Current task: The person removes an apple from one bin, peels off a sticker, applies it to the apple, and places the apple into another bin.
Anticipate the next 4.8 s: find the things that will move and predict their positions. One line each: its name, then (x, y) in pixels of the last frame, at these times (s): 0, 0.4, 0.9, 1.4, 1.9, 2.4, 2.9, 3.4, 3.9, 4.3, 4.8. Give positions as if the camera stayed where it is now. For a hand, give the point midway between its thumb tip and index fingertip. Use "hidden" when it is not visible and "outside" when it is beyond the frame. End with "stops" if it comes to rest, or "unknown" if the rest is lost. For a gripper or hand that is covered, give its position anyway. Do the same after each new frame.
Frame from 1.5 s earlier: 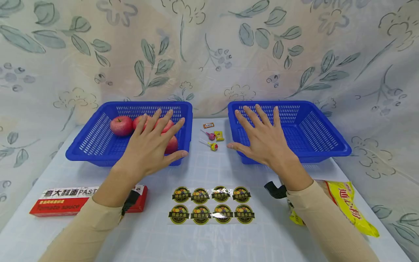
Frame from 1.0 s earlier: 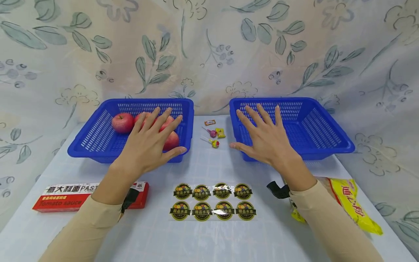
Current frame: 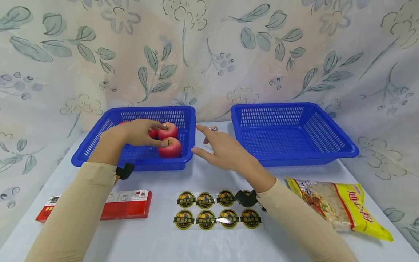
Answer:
red apple: (170, 148) (170, 148) (170, 148) (170, 146) (175, 146) (168, 137) (182, 143) (204, 150) (212, 165) (215, 168) (212, 163)
left hand: (167, 136) (169, 138) (171, 130) (174, 146) (177, 147) (171, 136) (181, 140) (202, 153) (208, 166) (209, 169) (196, 177)
right hand: (195, 138) (189, 137) (189, 137) (190, 135) (190, 135) (189, 135) (190, 143) (211, 152) (220, 165) (221, 168) (224, 166)

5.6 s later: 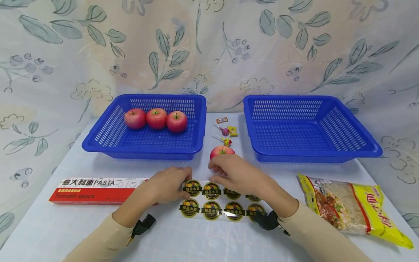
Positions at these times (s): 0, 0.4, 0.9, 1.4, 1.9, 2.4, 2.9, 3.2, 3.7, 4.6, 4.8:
round black and gold sticker: (192, 188) (193, 184) (194, 188) (197, 183) (218, 169) (224, 170) (224, 169) (225, 168) (225, 167) stops
left hand: (190, 192) (191, 185) (191, 186) (190, 195) (202, 179) (218, 168) (219, 167) (218, 165) (219, 162) stops
right hand: (212, 177) (199, 182) (200, 183) (202, 177) (222, 165) (228, 166) (230, 164) (230, 163) (229, 159) stops

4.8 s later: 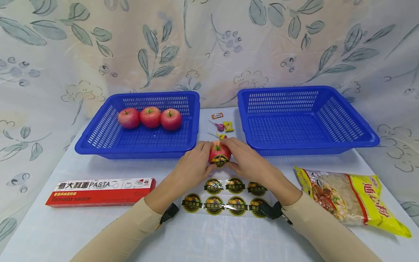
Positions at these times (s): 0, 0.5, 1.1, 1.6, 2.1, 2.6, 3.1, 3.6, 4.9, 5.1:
red apple: (220, 154) (220, 153) (221, 159) (252, 127) (272, 102) (263, 99) (257, 109) (255, 114) stops
round black and gold sticker: (219, 161) (218, 161) (221, 169) (253, 138) (274, 110) (263, 101) (258, 110) (258, 118) stops
left hand: (215, 156) (215, 155) (208, 159) (228, 154) (247, 131) (251, 132) (250, 133) (250, 133) (196, 107) (186, 98)
right hand: (224, 155) (223, 154) (226, 160) (258, 127) (276, 103) (266, 97) (259, 106) (259, 112) (230, 116) (217, 122)

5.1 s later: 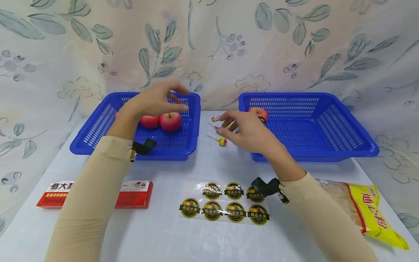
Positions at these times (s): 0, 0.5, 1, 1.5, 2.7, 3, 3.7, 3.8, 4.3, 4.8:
red apple: (171, 121) (171, 121) (172, 121) (172, 120) (182, 130) (195, 141) (220, 162) (220, 166) (220, 163) (221, 161)
left hand: (189, 101) (179, 106) (175, 117) (175, 117) (183, 127) (194, 139) (221, 164) (221, 166) (216, 163) (211, 176)
right hand: (220, 127) (200, 138) (196, 138) (194, 138) (203, 138) (212, 144) (227, 163) (227, 166) (226, 163) (232, 166)

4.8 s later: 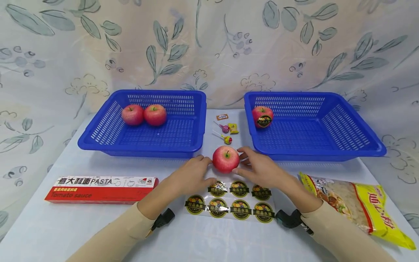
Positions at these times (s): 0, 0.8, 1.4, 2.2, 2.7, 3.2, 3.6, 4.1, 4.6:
round black and gold sticker: (217, 188) (218, 190) (219, 190) (227, 171) stops
left hand: (215, 173) (212, 189) (211, 193) (223, 170) (222, 167) (224, 162) stops
right hand: (237, 164) (226, 186) (226, 186) (232, 167) (231, 165) (231, 161) (229, 159) stops

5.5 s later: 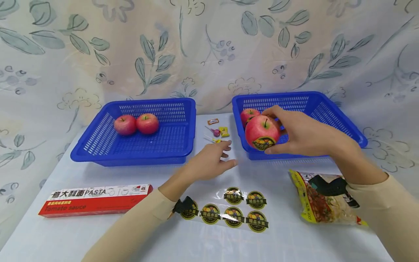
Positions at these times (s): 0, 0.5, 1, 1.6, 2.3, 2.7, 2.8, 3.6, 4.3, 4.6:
red apple: (262, 132) (270, 106) (274, 117) stops
red apple: (147, 124) (147, 124) (147, 124) (147, 124) (147, 124) (147, 124) (147, 124) (150, 120) (179, 128) (200, 140)
round black and gold sticker: (264, 143) (272, 112) (275, 120) (272, 126) stops
left hand: (236, 152) (249, 141) (249, 142) (233, 138) (174, 110) (158, 106) (154, 110) (151, 118) (180, 122) (203, 138)
right hand: (264, 136) (272, 107) (277, 116) (272, 111) (225, 132) (198, 139) (193, 138) (190, 138) (206, 139) (212, 143)

